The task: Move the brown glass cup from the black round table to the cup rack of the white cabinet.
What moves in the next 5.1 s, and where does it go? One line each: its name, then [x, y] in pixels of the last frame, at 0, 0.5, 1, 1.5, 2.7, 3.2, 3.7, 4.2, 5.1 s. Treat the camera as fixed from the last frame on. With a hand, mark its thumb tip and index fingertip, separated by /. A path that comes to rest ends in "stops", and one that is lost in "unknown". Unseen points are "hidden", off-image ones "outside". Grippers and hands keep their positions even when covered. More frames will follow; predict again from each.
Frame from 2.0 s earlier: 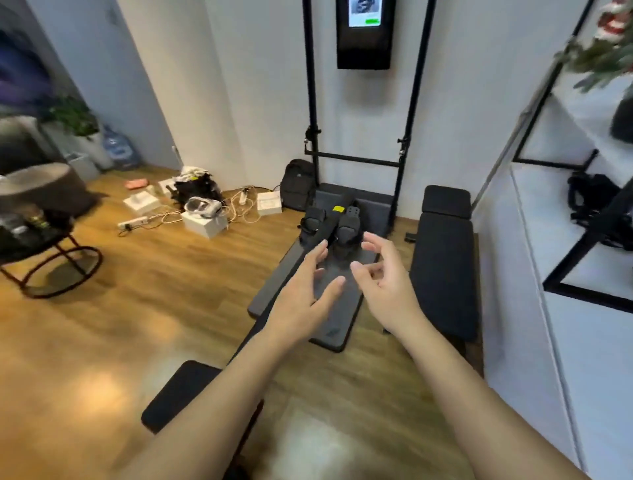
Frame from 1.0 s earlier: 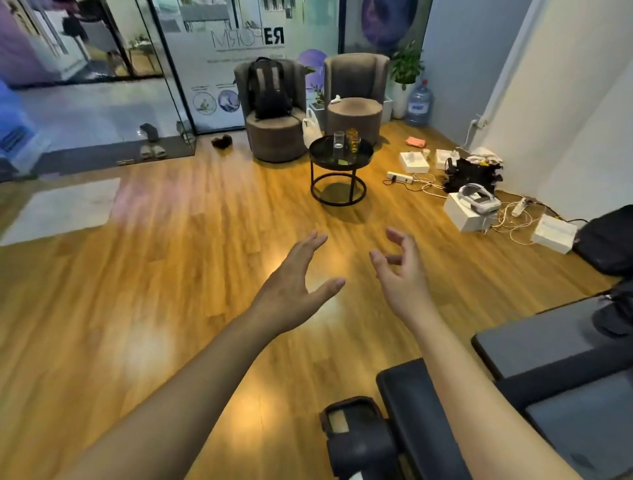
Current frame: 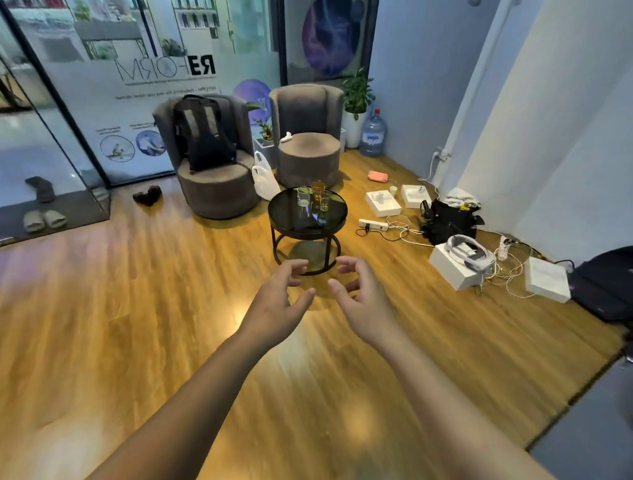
smoky brown glass cup: [322, 203] [322, 203] [322, 203] [322, 203] [334, 177] [361, 89] [378, 59] [430, 97] outside
left hand: [316, 288]/[309, 262] [297, 185]/[295, 171] [313, 171]/[310, 159] [324, 178]/[316, 171] [337, 179]/[332, 171] [364, 96]/[358, 80] [377, 75]/[375, 53] [419, 113]/[432, 91] [618, 383]/outside
right hand: [330, 278]/[337, 257] [313, 175]/[319, 168] [324, 162]/[330, 156] [330, 167]/[339, 162] [328, 170]/[339, 167] [350, 87]/[369, 77] [360, 56]/[381, 46] [405, 87]/[436, 85] [625, 314]/outside

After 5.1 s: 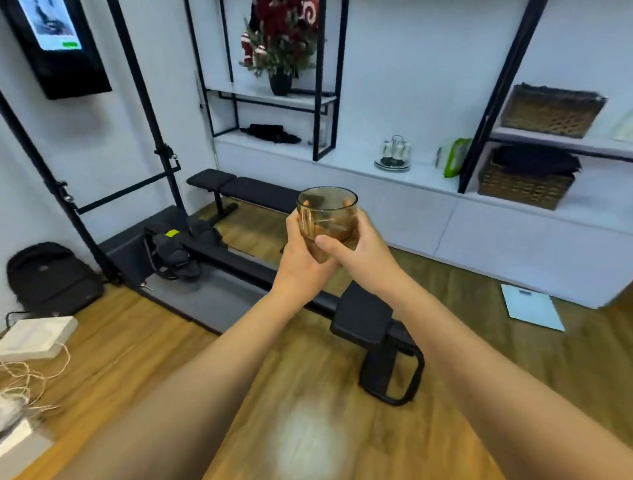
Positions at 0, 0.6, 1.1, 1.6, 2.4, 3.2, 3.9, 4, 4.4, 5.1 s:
smoky brown glass cup: [327, 220] [449, 161] [498, 142] [512, 126] [433, 110] [398, 101] [387, 125] [387, 128] [386, 138] [385, 142]
left hand: [348, 251]/[313, 211] [460, 184]/[433, 165] [504, 160]/[486, 145] [520, 140]/[503, 128] [435, 122]/[425, 115] [400, 103]/[394, 96] [388, 130]/[387, 125] [388, 134]/[387, 128] [388, 142]/[387, 138] [387, 146]/[385, 142]
right hand: [316, 237]/[332, 206] [444, 170]/[457, 154] [490, 149]/[501, 140] [508, 132]/[511, 127] [433, 108]/[430, 117] [398, 104]/[398, 98] [386, 125]/[386, 122] [387, 129]/[387, 126] [385, 139]/[388, 136] [388, 141]/[388, 141]

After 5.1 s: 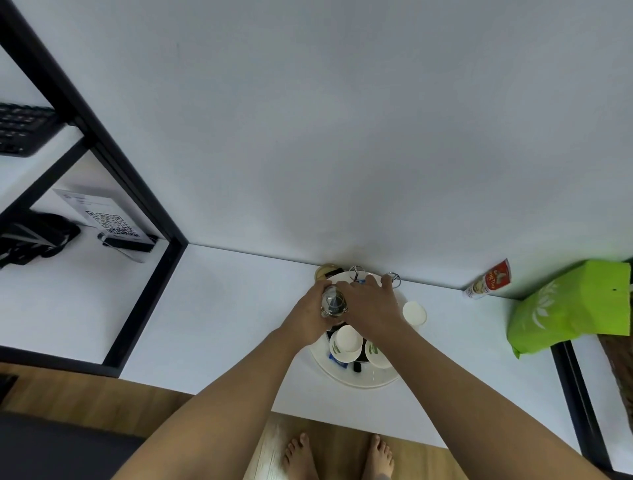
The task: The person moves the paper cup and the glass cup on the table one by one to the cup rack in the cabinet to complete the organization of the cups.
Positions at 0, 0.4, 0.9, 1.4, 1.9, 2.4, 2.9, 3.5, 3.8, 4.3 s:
left hand: [341, 323]/[331, 288] [340, 324]/[336, 274] [338, 156]/[331, 109] [443, 179]/[470, 151] outside unknown
right hand: [343, 306]/[342, 290] [340, 309]/[344, 282] [361, 180]/[379, 121] [506, 205]/[533, 168] outside unknown

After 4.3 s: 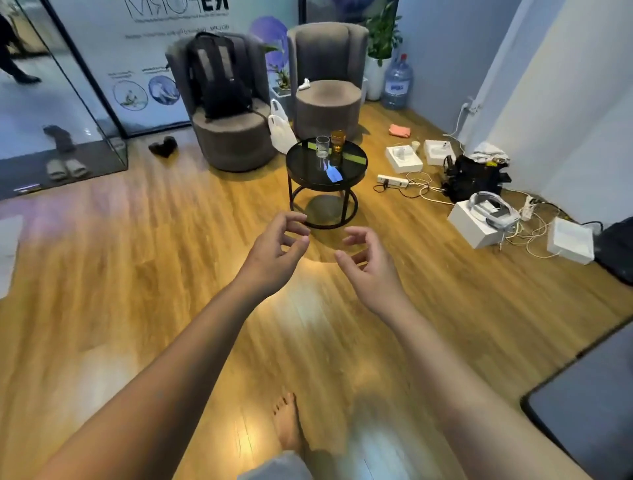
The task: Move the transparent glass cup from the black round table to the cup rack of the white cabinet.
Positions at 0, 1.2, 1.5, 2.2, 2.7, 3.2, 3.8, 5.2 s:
transparent glass cup: [322, 147] [322, 147] [322, 147] [322, 146] [331, 106] [377, 10] [414, 7] [609, 271]
left hand: [308, 234]/[307, 218] [315, 116]/[306, 102] [318, 128]/[311, 115] [325, 150]/[321, 143] [332, 115]/[330, 105] [381, 25]/[376, 7] [410, 28]/[413, 6] [530, 285]/outside
right hand: [337, 250]/[346, 230] [320, 106]/[334, 101] [324, 119]/[335, 114] [318, 148]/[329, 143] [326, 105]/[335, 104] [365, 12]/[384, 6] [399, 6]/[424, 2] [586, 216]/outside

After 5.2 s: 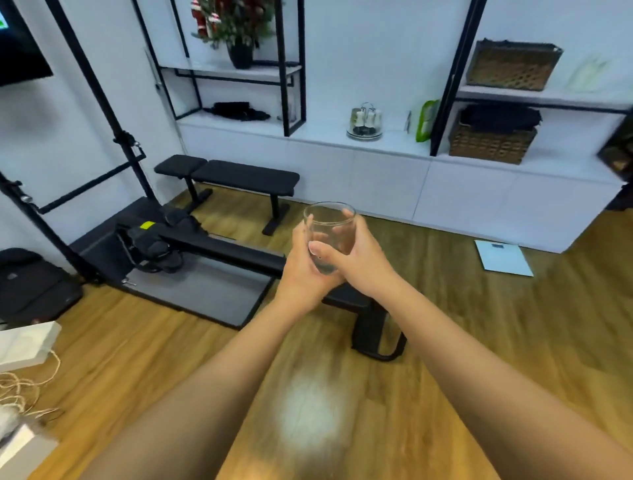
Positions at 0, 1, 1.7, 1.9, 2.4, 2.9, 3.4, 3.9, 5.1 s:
transparent glass cup: [329, 235] [448, 116] [463, 87] [450, 81] [412, 62] [390, 63] [373, 68] [365, 91] [365, 105]
left hand: [355, 267]/[315, 215] [456, 131]/[434, 114] [470, 97]/[452, 85] [458, 92]/[440, 80] [414, 73]/[405, 62] [386, 61]/[382, 61] [369, 67]/[368, 71] [363, 91]/[362, 95] [362, 105]/[360, 110]
right hand: [311, 242]/[336, 210] [444, 122]/[453, 109] [461, 90]/[459, 87] [450, 83]/[448, 87] [414, 67]/[415, 65] [391, 66]/[391, 62] [375, 68]/[374, 74] [368, 91]/[367, 96] [366, 106]/[369, 109]

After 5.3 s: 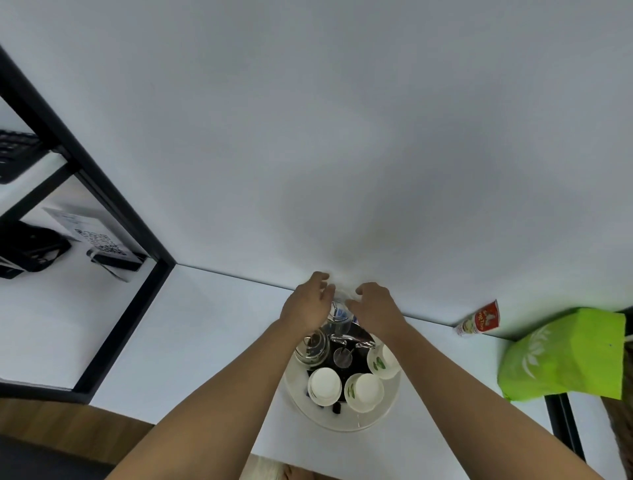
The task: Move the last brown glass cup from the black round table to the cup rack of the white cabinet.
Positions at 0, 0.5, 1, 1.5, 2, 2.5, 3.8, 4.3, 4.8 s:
left hand: [332, 284]/[328, 276] [415, 204]/[424, 202] outside unknown
right hand: [348, 300]/[357, 296] [411, 243]/[402, 250] outside unknown

